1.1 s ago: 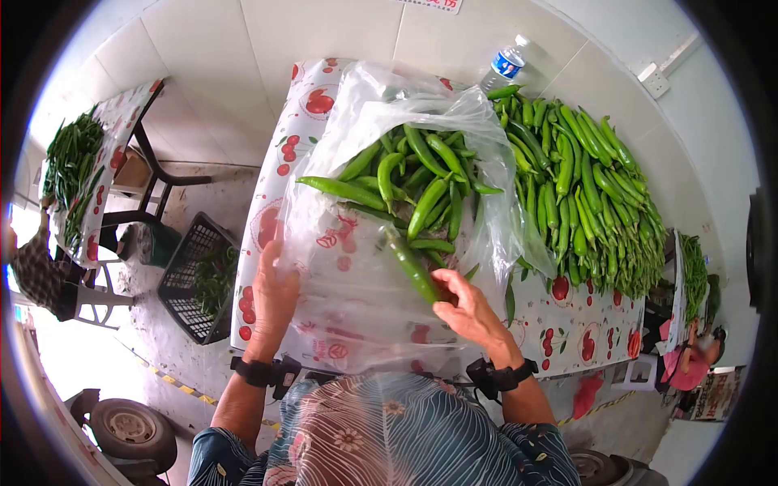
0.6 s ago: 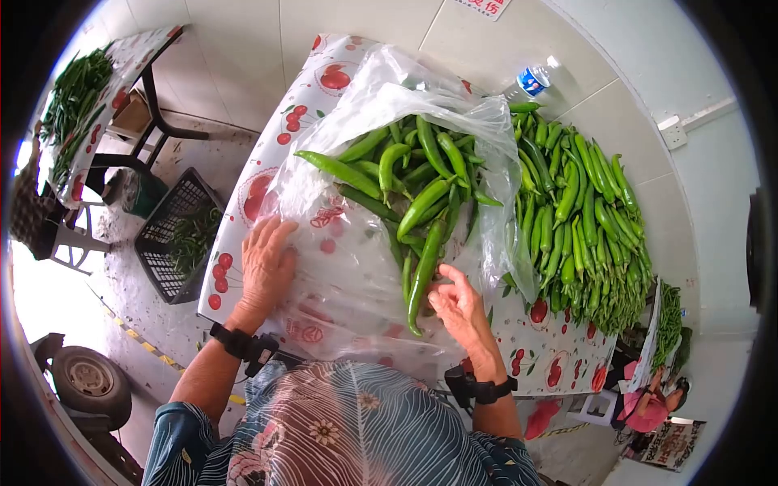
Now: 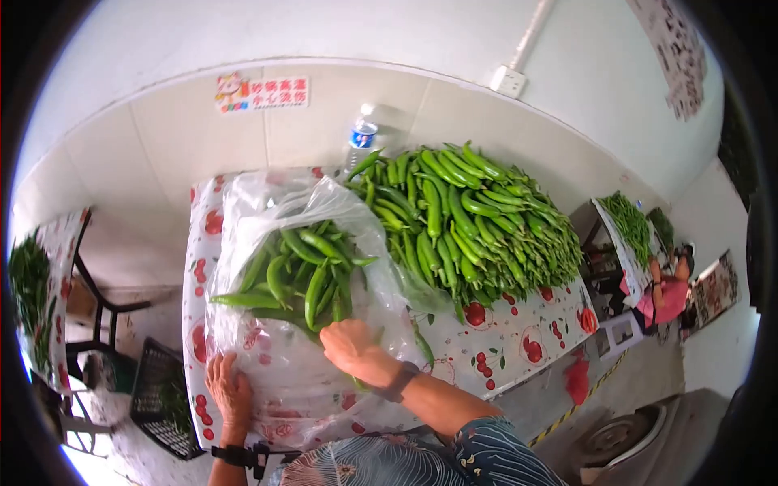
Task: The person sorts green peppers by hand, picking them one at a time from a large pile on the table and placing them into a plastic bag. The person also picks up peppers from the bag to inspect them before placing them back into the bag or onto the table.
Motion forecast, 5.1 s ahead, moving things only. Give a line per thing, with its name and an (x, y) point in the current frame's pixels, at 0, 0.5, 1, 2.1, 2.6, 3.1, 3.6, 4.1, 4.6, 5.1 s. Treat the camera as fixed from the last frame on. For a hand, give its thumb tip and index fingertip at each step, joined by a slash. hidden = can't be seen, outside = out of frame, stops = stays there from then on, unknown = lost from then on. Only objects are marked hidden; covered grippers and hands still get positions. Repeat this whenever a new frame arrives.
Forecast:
long green pepper: (342, 304) (342, 304) (342, 304) (342, 304) (349, 324) (486, 192) (558, 187) (539, 195) hidden hidden
small slender green pepper: (362, 320) (396, 280) (500, 197) hidden hidden hidden hidden hidden hidden hidden
right hand: (329, 348)/(336, 347) (416, 271)/(414, 252) (506, 206)/(509, 196) (369, 323)/(352, 315) (367, 293)/(346, 287) (516, 221)/(517, 209) (566, 198)/(572, 191) (555, 199)/(560, 196) (394, 249)/(386, 235) (314, 265)/(302, 237)

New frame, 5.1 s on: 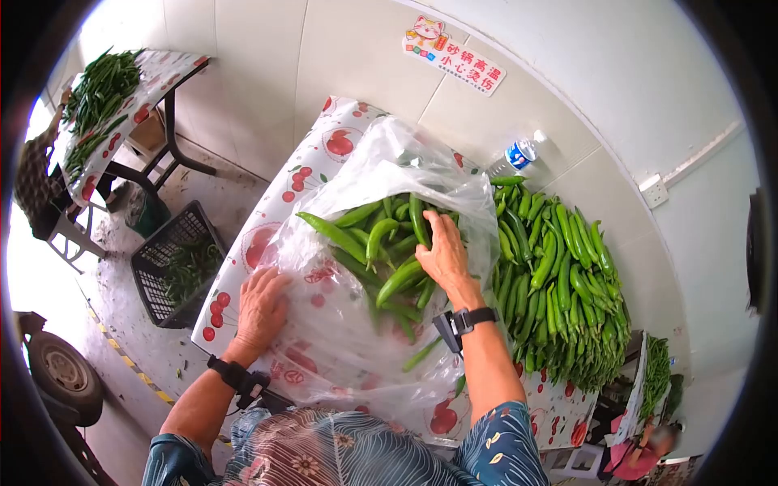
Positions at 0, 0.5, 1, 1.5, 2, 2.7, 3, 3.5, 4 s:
large light green pointed pepper: (333, 234) (333, 234) (333, 234) (323, 237) (383, 264) (583, 354) (577, 389) (553, 382) (544, 374)
slightly curved green pepper: (418, 221) (422, 277) (429, 281) stops
left hand: (279, 301)/(286, 280) (278, 299)/(287, 279) (281, 302)/(287, 280) (280, 301)/(287, 279) (276, 302)/(286, 281) (284, 305)/(294, 286) (285, 305)/(297, 293) (277, 298)/(288, 282) (288, 305)/(296, 287)
right hand: (422, 245)/(429, 213) (429, 320)/(443, 283) (407, 289)/(415, 255) (349, 252)/(347, 239) (404, 302)/(411, 282) (572, 366)/(573, 353) (579, 391)/(579, 383) (545, 392)/(551, 389) (534, 399)/(541, 392)

